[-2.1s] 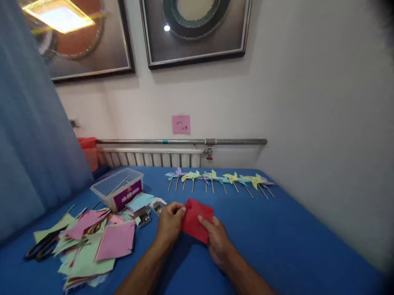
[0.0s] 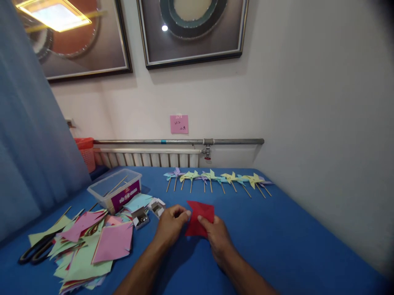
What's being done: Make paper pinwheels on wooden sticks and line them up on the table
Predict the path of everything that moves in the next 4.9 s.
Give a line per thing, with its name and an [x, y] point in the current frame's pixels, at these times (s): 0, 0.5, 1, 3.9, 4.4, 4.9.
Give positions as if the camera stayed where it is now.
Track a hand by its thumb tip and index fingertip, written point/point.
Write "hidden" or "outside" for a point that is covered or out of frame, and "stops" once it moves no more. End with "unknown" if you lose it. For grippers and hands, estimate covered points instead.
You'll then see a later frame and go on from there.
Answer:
left hand: [189, 211]/[188, 219] [193, 217]/[188, 221] [192, 214]/[187, 221] [189, 205]/[187, 214] [188, 207]/[184, 212] [187, 207]/[184, 208]

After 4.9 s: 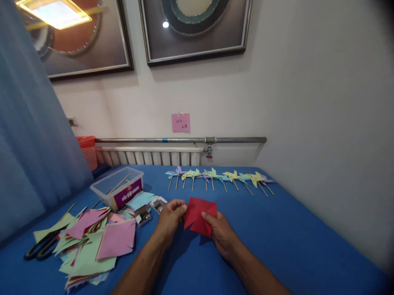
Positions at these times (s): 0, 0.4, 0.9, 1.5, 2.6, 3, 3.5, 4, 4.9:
red paper square: [200, 216] [205, 214] [200, 219] [197, 221] [201, 216] [196, 220] [191, 217] stops
left hand: [190, 206]/[187, 206] [186, 223]/[197, 212] [193, 219]/[195, 224] [192, 216]/[192, 221] [190, 208]/[187, 202] [197, 214]/[192, 215] [193, 210]/[190, 211] stops

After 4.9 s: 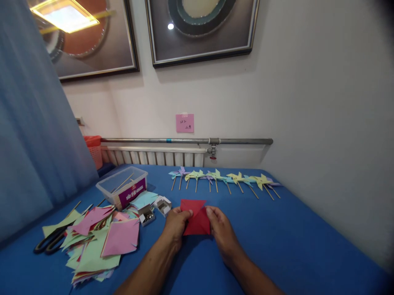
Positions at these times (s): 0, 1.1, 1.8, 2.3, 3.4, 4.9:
red paper square: [195, 217] [198, 218] [198, 221] [188, 211] [191, 213] [203, 216]
right hand: [206, 207]/[201, 209] [199, 216]/[200, 215] [198, 217]/[200, 214] [195, 233]/[190, 215] [197, 212]/[199, 213] [202, 211]/[202, 213]

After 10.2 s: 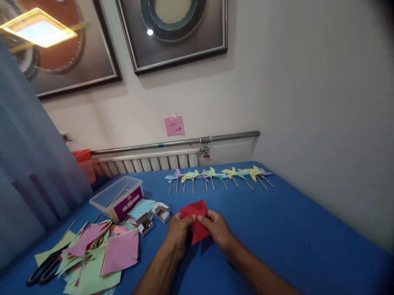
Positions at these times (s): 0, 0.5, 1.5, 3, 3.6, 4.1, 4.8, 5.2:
red paper square: [196, 220] [185, 212] [194, 214] [193, 211] [194, 212] [195, 213] stops
left hand: [198, 214]/[193, 217] [187, 207]/[183, 210] [196, 214]/[193, 217] [195, 212]/[192, 217] [197, 212]/[193, 216] [198, 214]/[194, 219] stops
right hand: [196, 214]/[196, 217] [195, 229]/[192, 221] [195, 216]/[199, 206] [201, 216]/[203, 221] [200, 216]/[203, 221] [198, 215]/[201, 206] [197, 217]/[198, 211] [196, 216]/[196, 212]

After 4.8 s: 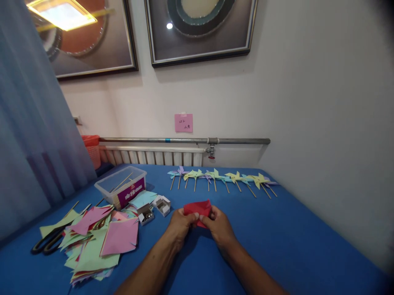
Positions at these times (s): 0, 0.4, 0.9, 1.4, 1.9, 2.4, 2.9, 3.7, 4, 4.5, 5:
red paper square: [198, 212] [199, 212] [199, 216] [199, 221] [201, 218] [203, 211] [201, 213] [204, 213] [206, 212] [203, 215] [198, 219]
left hand: [203, 214]/[197, 217] [203, 213]/[198, 216] [192, 205]/[191, 206] [193, 213]/[198, 217] [193, 214]/[198, 214] [202, 211]/[196, 215] [203, 215]/[199, 216] [206, 217]/[198, 217] [201, 223]/[198, 216] [202, 212]/[193, 217] [200, 210]/[197, 212]
right hand: [198, 215]/[200, 210] [198, 214]/[198, 211] [198, 219]/[197, 217] [196, 224]/[196, 223] [198, 218]/[198, 217] [201, 210]/[201, 209] [200, 211]/[200, 211] [202, 209]/[202, 208] [204, 208]/[205, 207] [202, 210]/[202, 210] [196, 213]/[195, 211]

